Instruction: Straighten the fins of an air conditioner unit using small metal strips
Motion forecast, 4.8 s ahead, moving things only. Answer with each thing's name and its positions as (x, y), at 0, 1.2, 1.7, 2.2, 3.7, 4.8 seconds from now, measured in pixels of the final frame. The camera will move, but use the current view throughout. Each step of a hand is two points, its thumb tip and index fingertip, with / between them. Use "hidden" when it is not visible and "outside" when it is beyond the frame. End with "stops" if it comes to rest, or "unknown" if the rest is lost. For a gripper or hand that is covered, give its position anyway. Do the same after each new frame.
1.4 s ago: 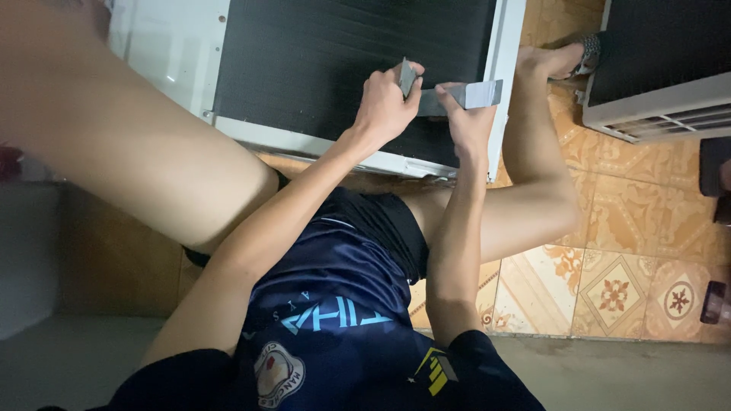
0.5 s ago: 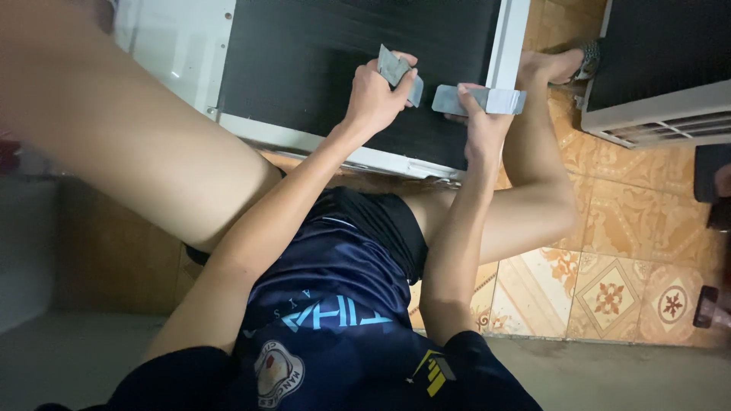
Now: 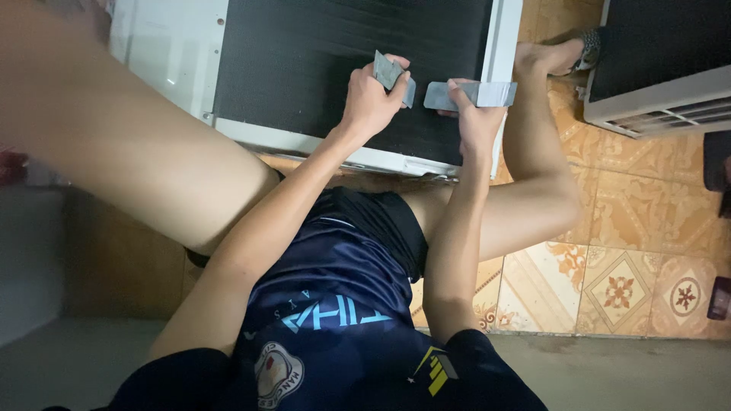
grey metal strip: (394, 78) (394, 75) (395, 76) (399, 64) (388, 70) (521, 41)
metal strip with white label: (471, 95) (456, 96) (454, 96) (469, 91) (474, 93) (535, 93)
left hand: (407, 78)/(407, 68) (406, 80)/(406, 70) (406, 80)/(407, 71) (411, 65)/(411, 51) (404, 68)/(403, 53) unknown
right hand: (453, 86)/(457, 84) (439, 91)/(441, 89) (437, 92)/(439, 90) (450, 83)/(453, 80) (457, 81)/(459, 78) (548, 78)/(542, 75)

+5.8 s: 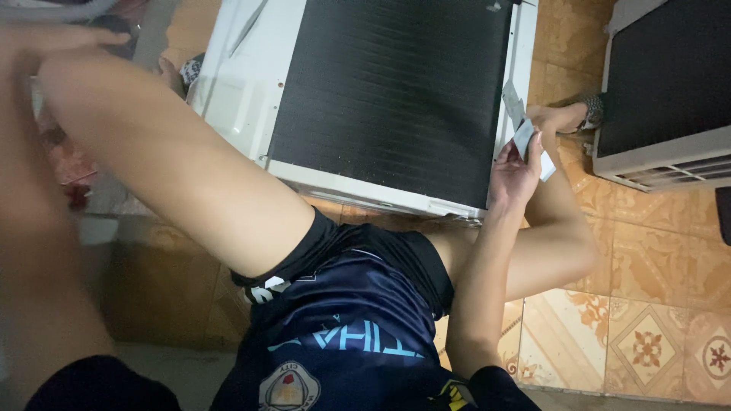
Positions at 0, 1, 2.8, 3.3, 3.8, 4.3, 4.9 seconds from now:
grey metal strip: (514, 107) (514, 112) outside (398, 83) (382, 130) (368, 121) (361, 121)
metal strip with white label: (532, 148) (533, 149) (444, 132) (446, 127) stops
left hand: (62, 24)/(55, 71) (173, 54)/(147, 57) (336, 10)/outside (368, 101)/(374, 87) (370, 147)/(359, 139) (359, 137)/(354, 128) (352, 139)/(344, 133)
right hand: (543, 132)/(536, 130) (539, 139)/(533, 136) (423, 132)/(433, 133) (427, 126)/(427, 132) stops

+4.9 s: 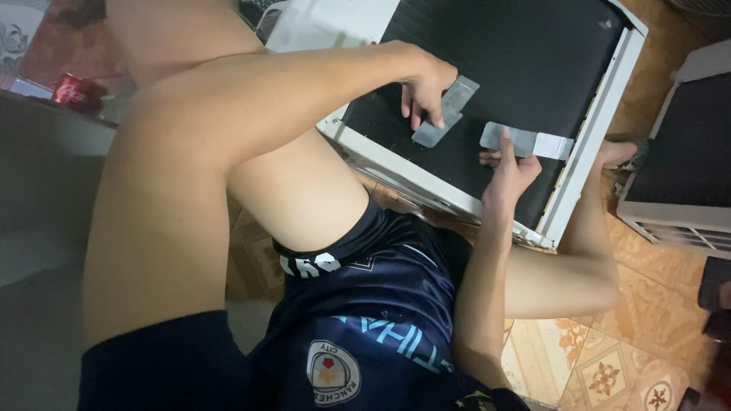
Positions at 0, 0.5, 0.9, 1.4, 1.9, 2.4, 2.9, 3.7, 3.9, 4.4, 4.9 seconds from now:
grey metal strip: (448, 111) (444, 113) (443, 112) (440, 115) (439, 118) (441, 118) (444, 111) (448, 93) (447, 98) (445, 105) (442, 113)
metal strip with white label: (527, 142) (524, 142) (523, 142) (524, 142) (522, 142) (522, 143) (521, 143) (521, 143) (522, 143) (481, 126) (477, 124)
left hand: (433, 128)/(423, 117) (427, 130)/(421, 117) (428, 129)/(420, 116) (425, 132)/(418, 123) (425, 135)/(416, 125) (426, 135)/(421, 126) (428, 127)/(420, 117) (437, 107)/(425, 99) (432, 113)/(422, 101) (431, 120)/(425, 110) (430, 126)/(429, 118)
right hand: (508, 135)/(504, 140) (506, 135)/(501, 140) (506, 135)/(502, 140) (504, 135)/(501, 138) (504, 136)/(501, 138) (504, 137)/(500, 141) (503, 136)/(499, 141) (501, 135)/(497, 140) (503, 135)/(500, 139) (462, 141)/(468, 128) (461, 141)/(465, 130)

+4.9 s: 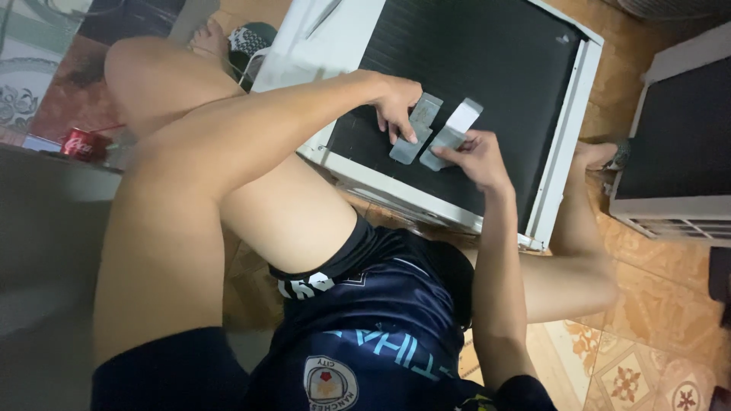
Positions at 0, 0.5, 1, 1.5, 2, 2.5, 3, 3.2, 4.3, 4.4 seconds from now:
grey metal strip: (417, 128) (420, 128) (417, 136) (416, 138) (417, 143) (414, 138) stops
metal strip with white label: (451, 135) (452, 137) (445, 144) (444, 144) (446, 145) (445, 142) (443, 142) (441, 142) stops
left hand: (407, 141)/(405, 134) (409, 142)/(408, 137) (412, 154)/(404, 129) (409, 156)/(401, 136) (411, 159)/(401, 140) (410, 153)/(400, 134) (405, 153)/(398, 139) (405, 153)/(396, 139) (402, 147)/(406, 140) (402, 148)/(405, 142)
right hand: (438, 152)/(440, 141) (441, 156)/(439, 144) (432, 164)/(435, 149) (431, 165)/(433, 149) (433, 165)/(435, 149) (432, 162)/(436, 147) (429, 162)/(432, 146) (429, 164)/(432, 148) (430, 163)/(428, 151) (429, 163)/(427, 152)

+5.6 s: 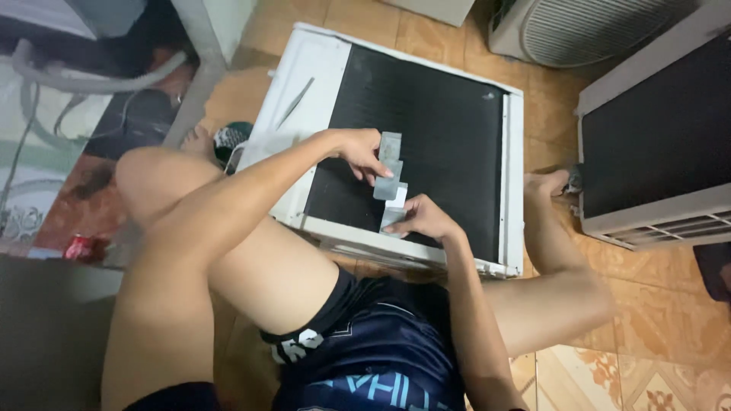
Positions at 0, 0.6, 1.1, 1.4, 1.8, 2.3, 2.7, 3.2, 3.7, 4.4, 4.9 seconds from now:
grey metal strip: (388, 166) (390, 120) (389, 122) (384, 118) (386, 118) (387, 116) (382, 112) (384, 109) stops
metal strip with white label: (394, 209) (382, 203) (390, 198) (414, 206) (467, 221) (465, 234) (411, 210) (359, 197) (351, 188) (357, 214) (345, 204)
left hand: (386, 177)/(383, 172) (394, 132)/(388, 130) (394, 132)/(385, 134) (384, 132)/(383, 128) (387, 131)/(385, 125) (387, 131)/(386, 125) (385, 128)/(383, 121) (384, 124)/(381, 116) (394, 115)/(381, 108) (389, 112)/(380, 117) (389, 112)/(381, 118)
right hand: (388, 234)/(389, 221) (378, 216)/(382, 212) (375, 211)/(394, 212) (406, 223)/(423, 209) (462, 226)/(471, 180) (461, 211)/(483, 199) (403, 210)/(414, 189) (356, 194)/(366, 188) (370, 161)/(369, 169) (373, 196)/(372, 198) (368, 189)/(365, 187)

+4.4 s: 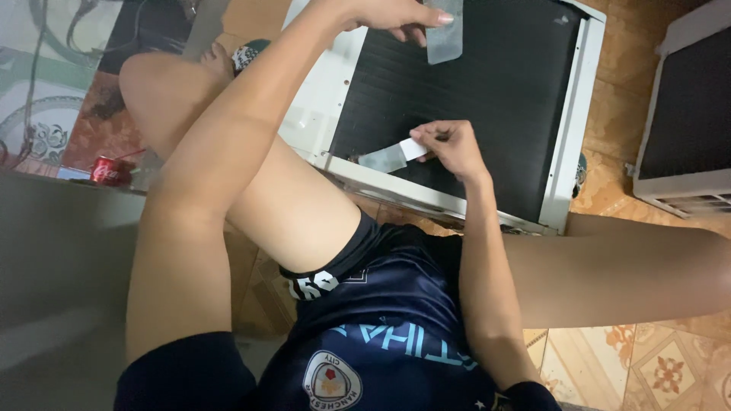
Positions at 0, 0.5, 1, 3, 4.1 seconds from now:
metal strip with white label: (395, 154) (381, 142) (415, 147) (386, 101) (419, 142)
right hand: (415, 134)/(413, 136) (409, 125)/(406, 122) (431, 110)/(432, 113) (415, 88)/(420, 83) (390, 100)/(385, 91)

